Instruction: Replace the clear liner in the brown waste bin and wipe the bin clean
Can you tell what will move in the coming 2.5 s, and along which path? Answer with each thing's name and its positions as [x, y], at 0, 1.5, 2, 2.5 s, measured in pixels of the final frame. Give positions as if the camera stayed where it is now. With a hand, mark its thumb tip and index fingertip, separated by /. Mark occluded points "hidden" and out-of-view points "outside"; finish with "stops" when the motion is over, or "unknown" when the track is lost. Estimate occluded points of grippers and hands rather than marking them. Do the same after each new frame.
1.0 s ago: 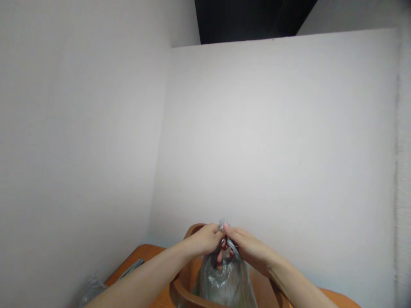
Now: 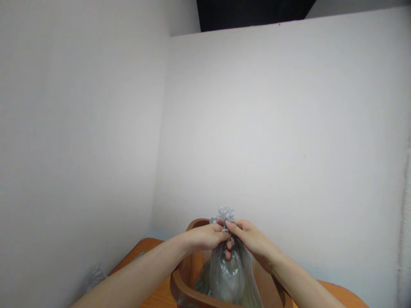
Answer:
left hand: [237, 234]/[232, 252] [225, 225]/[227, 237] [223, 226]/[218, 224] [221, 234]/[221, 224]
right hand: [224, 223]/[219, 233] [231, 240]/[228, 245] [242, 262]/[233, 272] unknown

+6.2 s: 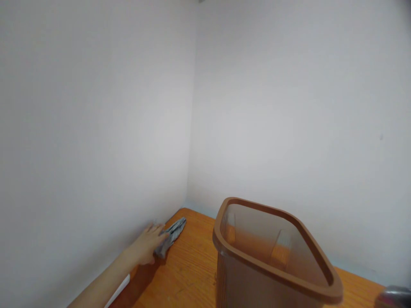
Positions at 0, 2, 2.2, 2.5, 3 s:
empty clear plastic liner: [168, 240] [232, 176] [224, 157] [227, 163] [252, 173]

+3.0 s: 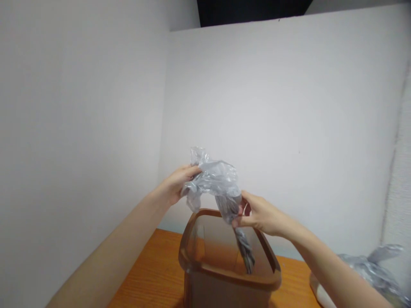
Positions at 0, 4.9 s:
empty clear plastic liner: [215, 184] [222, 246]
left hand: [209, 172]/[206, 175] [165, 229]/[167, 229]
right hand: [232, 222]/[233, 205] [263, 213]/[259, 213]

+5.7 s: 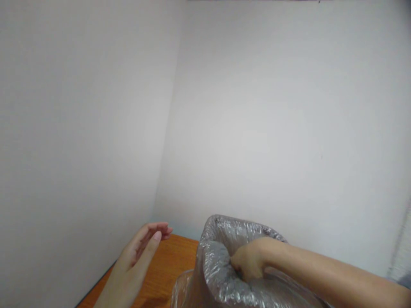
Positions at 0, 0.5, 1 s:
left hand: [164, 232]/[166, 230] [173, 235]/[177, 232] [189, 235]/[194, 235]

